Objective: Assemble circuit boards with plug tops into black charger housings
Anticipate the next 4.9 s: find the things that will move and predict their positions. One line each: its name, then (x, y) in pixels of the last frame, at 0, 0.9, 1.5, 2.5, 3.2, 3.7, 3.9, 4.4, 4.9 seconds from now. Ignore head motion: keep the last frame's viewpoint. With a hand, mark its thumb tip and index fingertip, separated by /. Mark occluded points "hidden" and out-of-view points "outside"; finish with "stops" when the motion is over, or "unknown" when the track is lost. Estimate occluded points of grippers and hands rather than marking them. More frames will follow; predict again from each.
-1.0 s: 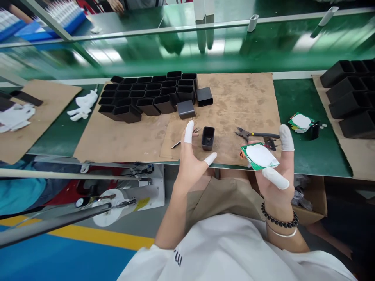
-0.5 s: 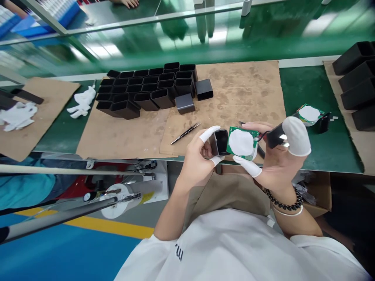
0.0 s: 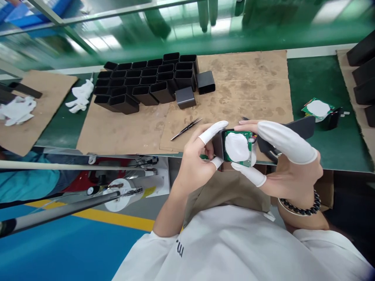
black charger housing: (219, 145) (218, 148) (218, 149) (223, 148) (223, 148) (223, 144) (231, 146) (227, 136) (227, 135)
green circuit board with plug top: (238, 147) (233, 149) (231, 152) (232, 144) (227, 148) (229, 143) (237, 146) (232, 134) (234, 134)
left hand: (219, 155)/(229, 125) (220, 157)/(228, 129) (226, 157)/(225, 131) (233, 157)/(228, 131) (232, 156)/(225, 133) (228, 158)/(226, 131) (229, 153)/(229, 131) (227, 151)/(229, 129) (228, 150)/(227, 126)
right hand: (237, 161)/(254, 126) (236, 163)/(238, 134) (239, 163)/(224, 138) (230, 160)/(204, 152) (241, 149)/(231, 129) (244, 145)/(236, 132) (246, 137)/(240, 133) (238, 138)/(231, 134) (238, 138)/(237, 141)

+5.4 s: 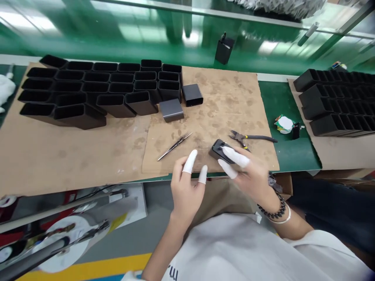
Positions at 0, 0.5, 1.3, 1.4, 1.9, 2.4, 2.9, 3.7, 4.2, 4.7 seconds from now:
black charger housing: (221, 151) (217, 154) (231, 174) (233, 168) (228, 177) (221, 179) (224, 186) (208, 160) (232, 23) (203, 28)
green circuit board with plug top: (223, 148) (218, 150) hidden hidden hidden hidden hidden (216, 156) hidden hidden
green circuit board with plug top: (339, 67) (339, 67) (339, 67) (339, 67) (339, 67) (339, 67) (339, 67) (339, 67) (339, 67) (256, 50)
black tweezers: (175, 146) (175, 146) (175, 146) (175, 146) (175, 146) (175, 146) (175, 146) (175, 146) (175, 146) (170, 139)
left hand: (201, 166)/(198, 150) (194, 162)/(194, 151) (224, 174)/(212, 154) (228, 175)/(215, 156) (244, 188)/(218, 147) (255, 208)/(214, 156) (246, 228)/(211, 158) (197, 159)/(206, 154) (188, 161)/(177, 145) (162, 153)/(158, 147)
right hand: (222, 161)/(215, 151) (218, 159)/(213, 155) (234, 162)/(222, 161) (233, 166)/(221, 166) (229, 173)/(225, 166) (237, 184)/(234, 183) (243, 183)/(240, 163) (231, 166)/(211, 146) (224, 54)/(225, 47) (248, 54)/(253, 52)

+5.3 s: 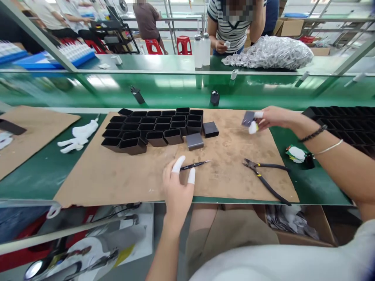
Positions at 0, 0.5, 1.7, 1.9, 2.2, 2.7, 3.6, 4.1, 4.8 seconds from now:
black charger housing: (195, 141) (202, 141) (236, 201) (237, 205) (240, 208) (240, 211) (242, 213) (249, 211) (239, 206)
green circuit board with plug top: (251, 123) hidden (252, 194) (247, 196) (251, 198) (251, 200) (247, 205) (237, 210) (230, 205)
left hand: (189, 167)/(185, 156) (203, 148)/(201, 132) (254, 224)/(240, 186) (259, 230)/(246, 188) (261, 234)/(251, 189) (255, 227)/(253, 191) (255, 225)/(257, 193) (266, 235)/(258, 195) (252, 223)/(245, 189)

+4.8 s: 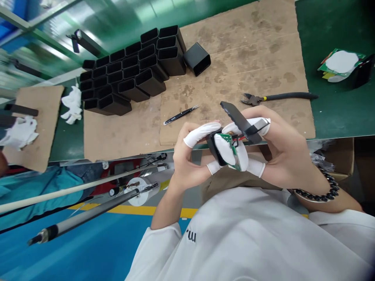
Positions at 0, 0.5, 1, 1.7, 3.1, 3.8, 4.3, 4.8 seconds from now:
black charger housing: (216, 148) (210, 145) (208, 147) (211, 152) (212, 121) (207, 138) (204, 142) (180, 145)
green circuit board with plug top: (229, 149) (223, 144) (224, 145) (224, 149) (224, 118) hidden hidden (210, 144)
left hand: (234, 163)/(222, 127) (233, 165)/(216, 125) (232, 165)/(220, 126) (233, 177)/(223, 131) (194, 137)/(185, 123) (233, 154)/(207, 119) (232, 151)/(209, 121) (176, 125)/(215, 131)
right hand: (238, 152)/(231, 143) (228, 153)/(225, 142) (229, 162)/(246, 93) (225, 164)/(212, 116) (228, 127)/(220, 120) (222, 124)/(224, 126) (227, 130)/(225, 135) (243, 124)/(231, 127)

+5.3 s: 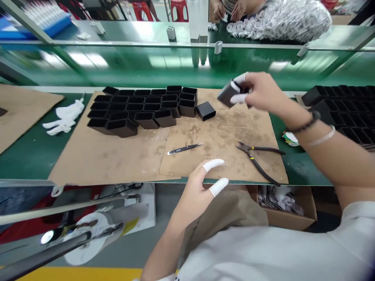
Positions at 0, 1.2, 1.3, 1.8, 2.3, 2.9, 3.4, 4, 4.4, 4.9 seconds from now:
black charger housing: (229, 94) (262, 72) stops
black charger housing: (206, 111) (228, 132) (222, 130) (204, 150) (222, 161) (220, 187) (221, 191) stops
green circuit board with plug top: (291, 139) (297, 134) (291, 129) (269, 131) (279, 146) (247, 205) (247, 213) (245, 207) (243, 201) (241, 200)
left hand: (226, 179)/(223, 162) (231, 142)/(233, 123) (227, 142)/(225, 120) (212, 159)/(203, 139) (230, 177)/(217, 146) (232, 197)/(229, 167) (232, 198)/(229, 172) (235, 199)/(233, 172) (234, 195)/(233, 169) (233, 199)/(230, 171)
right hand: (230, 100)/(230, 93) (285, 138)/(275, 120) (285, 134)/(281, 107) (272, 140)/(263, 127) (277, 157)/(266, 135) (242, 215)/(236, 178) (247, 216)/(232, 178) (253, 224)/(233, 176) (246, 210)/(234, 177) (235, 213)/(233, 184)

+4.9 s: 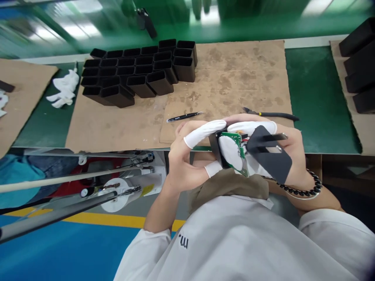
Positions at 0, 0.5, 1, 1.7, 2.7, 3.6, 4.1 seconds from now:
black charger housing: (218, 148) (213, 149) (219, 142) (224, 126) (221, 140) (220, 147) (193, 153)
green circuit board with plug top: (233, 151) (222, 151) (223, 141) (226, 122) hidden hidden hidden
black tweezers: (185, 116) (185, 116) (185, 116) (185, 116) (185, 116) (185, 116) (174, 118)
left hand: (230, 159)/(225, 125) (218, 159)/(212, 127) (229, 155)/(217, 125) (223, 136)/(217, 118) (232, 149)/(215, 121) (235, 151)/(217, 124) (209, 156)/(189, 134)
right hand: (228, 168)/(226, 136) (220, 161)/(216, 135) (229, 155)/(226, 121) (223, 134)/(220, 123) (233, 129)/(222, 132) (234, 143)/(230, 135) (192, 115)/(187, 116)

